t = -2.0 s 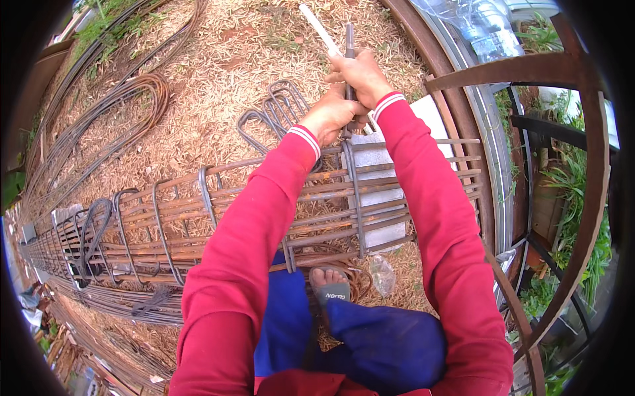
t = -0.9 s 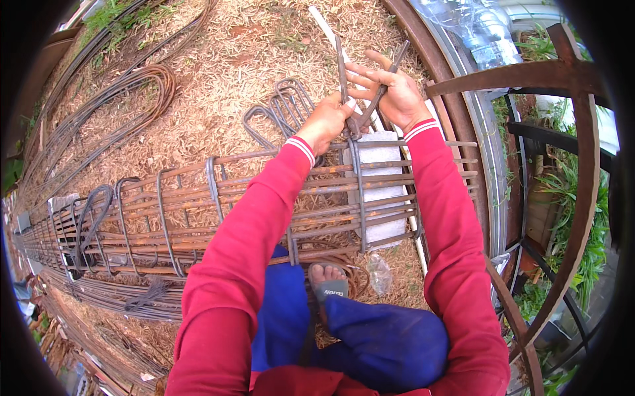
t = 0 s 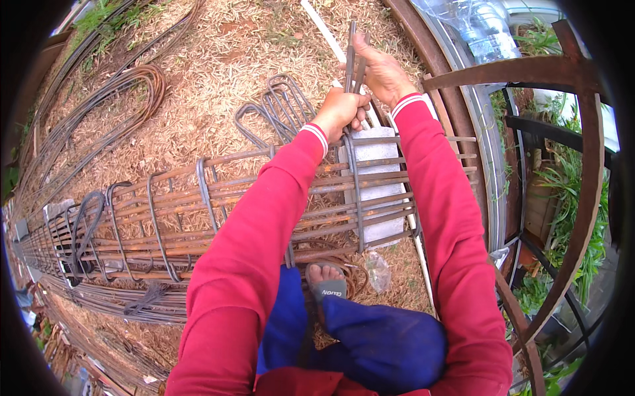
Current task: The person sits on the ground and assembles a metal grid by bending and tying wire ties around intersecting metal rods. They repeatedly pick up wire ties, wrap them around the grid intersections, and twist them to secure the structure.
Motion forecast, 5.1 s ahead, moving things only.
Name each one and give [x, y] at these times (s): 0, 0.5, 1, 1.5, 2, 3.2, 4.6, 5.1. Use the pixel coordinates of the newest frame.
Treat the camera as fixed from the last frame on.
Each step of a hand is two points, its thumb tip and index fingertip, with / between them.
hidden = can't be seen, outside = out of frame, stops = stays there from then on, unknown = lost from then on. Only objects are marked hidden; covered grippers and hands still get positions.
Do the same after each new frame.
long-handled steel tying pincers: [352, 81] [355, 87] [361, 78] [360, 87] [384, 90] [356, 85] [385, 83] [356, 79]
left hand: [368, 98]/[367, 105] [375, 111]/[373, 110] [375, 100]/[372, 100] [376, 113]/[372, 107] [384, 128]/[383, 111] [375, 94]/[375, 106] [392, 121]/[385, 97] [380, 89]/[371, 97]
right hand: [357, 36]/[344, 50] [355, 36]/[344, 48] [382, 38]/[357, 48] [358, 41]/[358, 52] [383, 54]/[373, 70] [362, 33]/[342, 38] [407, 46]/[384, 53] [366, 25]/[412, 31]

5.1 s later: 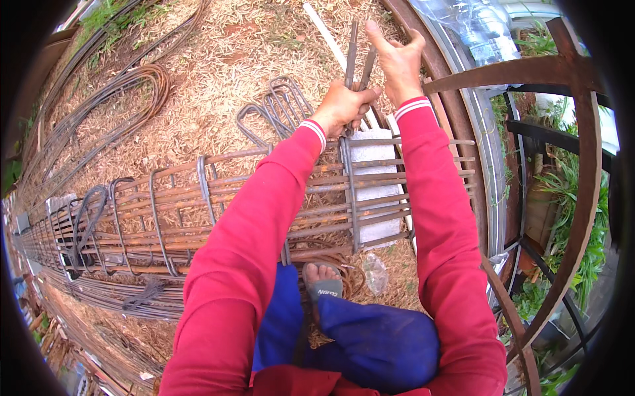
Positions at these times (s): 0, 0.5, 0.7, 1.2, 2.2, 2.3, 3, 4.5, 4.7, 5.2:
long-handled steel tying pincers: [355, 81] [356, 86] [353, 89] [357, 83] [361, 88] [362, 88] [357, 83] [372, 168] [375, 226] [368, 268]
left hand: [378, 92]/[369, 100] [378, 95]/[369, 103] [375, 98]/[371, 103] [374, 107]/[371, 99] [384, 107]/[376, 106] [384, 108]/[377, 105] [378, 102]/[379, 100] [354, 180]/[351, 156] [350, 230]/[348, 210] [339, 271]/[343, 254]
right hand: [365, 28]/[411, 34] [372, 34]/[340, 47] [348, 39]/[339, 49] [353, 37]/[348, 51] [378, 24]/[362, 44] [376, 24]/[364, 45] [351, 28]/[350, 36] [434, 130]/[400, 128] [415, 201]/[393, 200] [399, 261]/[379, 264]

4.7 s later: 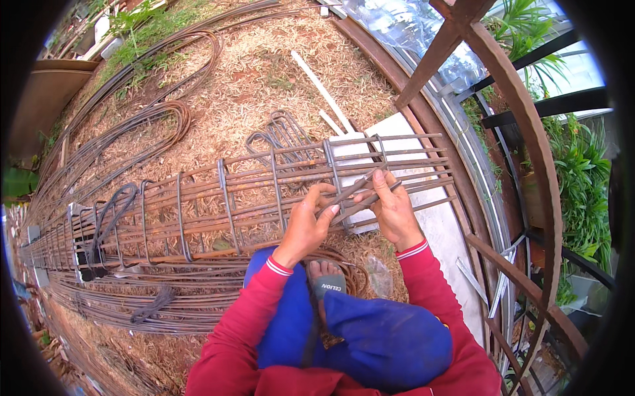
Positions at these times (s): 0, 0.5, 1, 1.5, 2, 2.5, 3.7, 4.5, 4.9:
long-handled steel tying pincers: [355, 196] [357, 229] [352, 252] [405, 241] [383, 207] stops
thin tie wire: hidden hidden hidden hidden [299, 234] [317, 265] [292, 262] hidden hidden
left hand: [337, 207]/[334, 192] [336, 253]/[336, 234] [318, 259]/[329, 251] [259, 229]/[262, 218] [287, 241]/[298, 230] [315, 270]/[316, 261] [279, 245]/[292, 243] [259, 193]/[255, 182] [294, 156]/[289, 139]
right hand: [382, 168]/[367, 175] [383, 225]/[369, 236] [381, 256]/[368, 264] [468, 254]/[447, 255] [383, 236]/[388, 225] [325, 279]/[321, 264] [304, 275]/[294, 266] [303, 252]/[310, 245] [344, 210]/[353, 207]

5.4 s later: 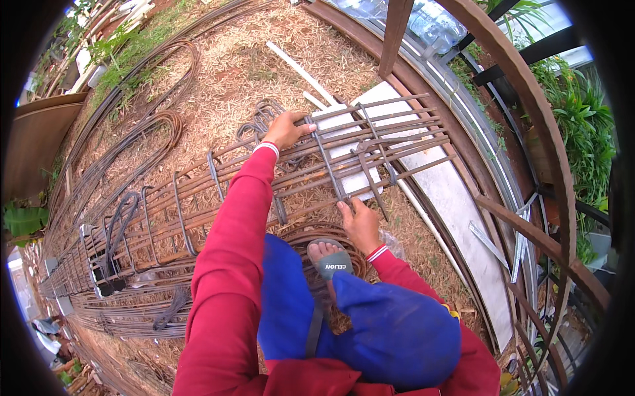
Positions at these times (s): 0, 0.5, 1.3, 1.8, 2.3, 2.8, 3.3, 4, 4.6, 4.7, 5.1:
rectangular steel rebar stirrup: [275, 193] [275, 193] [275, 193] [269, 178] [271, 179] [274, 178] [269, 182] stops
left hand: [315, 128]/[306, 115] [313, 131]/[307, 120] [293, 119]/[289, 115] [262, 135]/[262, 130] [263, 133]/[264, 127] [265, 131]/[266, 126] [251, 166]/[252, 160] [275, 213]/[284, 213] [274, 222]/[281, 221] [276, 223]/[281, 220] [281, 230]/[284, 227]
right hand: [340, 205]/[349, 208] [336, 219]/[343, 211] [329, 224]/[330, 219] [285, 225]/[291, 215] [288, 222]/[296, 214] [290, 220]/[296, 213] [302, 227]/[307, 220] [299, 245]/[296, 251] [300, 247]/[296, 254] [306, 245]/[303, 253] [319, 235]/[315, 245]

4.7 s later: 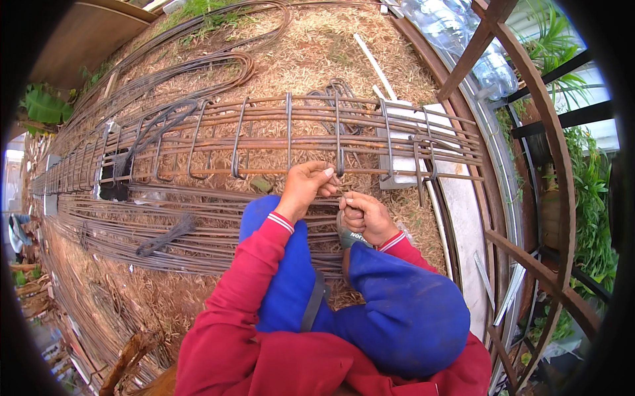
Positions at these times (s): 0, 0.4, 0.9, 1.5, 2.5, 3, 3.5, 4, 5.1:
thin tie wire: [339, 190] [348, 190] [344, 187] [347, 188] [326, 191] [330, 175] [329, 176] [331, 175] [339, 175]
left hand: [330, 170]/[333, 171] [334, 176]/[336, 176] [331, 172]/[336, 174] [335, 182]/[336, 175] [312, 171]/[311, 163] [327, 166]/[324, 166] [328, 163]/[323, 162] [331, 163]/[324, 158] [340, 166]/[331, 161]
right hand: [350, 199]/[345, 205] [364, 194]/[359, 201] [355, 192]/[348, 196] [361, 186]/[356, 193] [340, 208]/[335, 213] [332, 187]/[327, 186] [329, 185]/[327, 190] [329, 184]/[327, 191] [339, 183]/[341, 181]

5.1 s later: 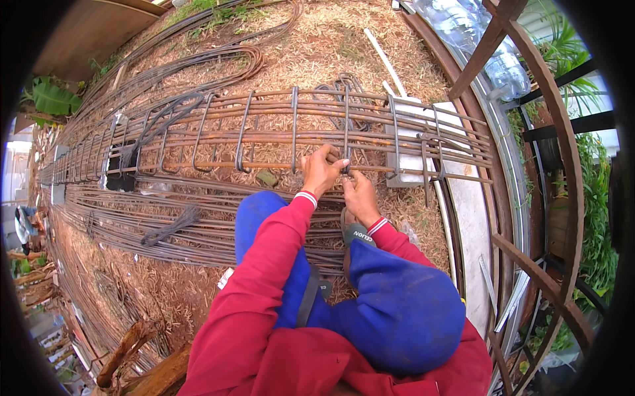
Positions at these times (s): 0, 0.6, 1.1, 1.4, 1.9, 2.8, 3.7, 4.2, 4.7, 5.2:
left hand: [346, 162]/[337, 157] [346, 164]/[334, 156] [343, 174]/[336, 157] [348, 174]/[337, 160] [348, 170]/[337, 161] [348, 169]/[339, 162] [343, 177]/[343, 170] [338, 184]/[340, 173] [350, 180]/[354, 179] [347, 178]/[351, 183]
right hand: [345, 179]/[347, 177] [349, 176]/[351, 179] [348, 168]/[352, 170] [354, 168]/[359, 168] [355, 163]/[355, 159] [359, 189]/[371, 169] [347, 183]/[344, 190] [348, 183]/[345, 187] [354, 171]/[362, 175] [348, 173]/[354, 173]

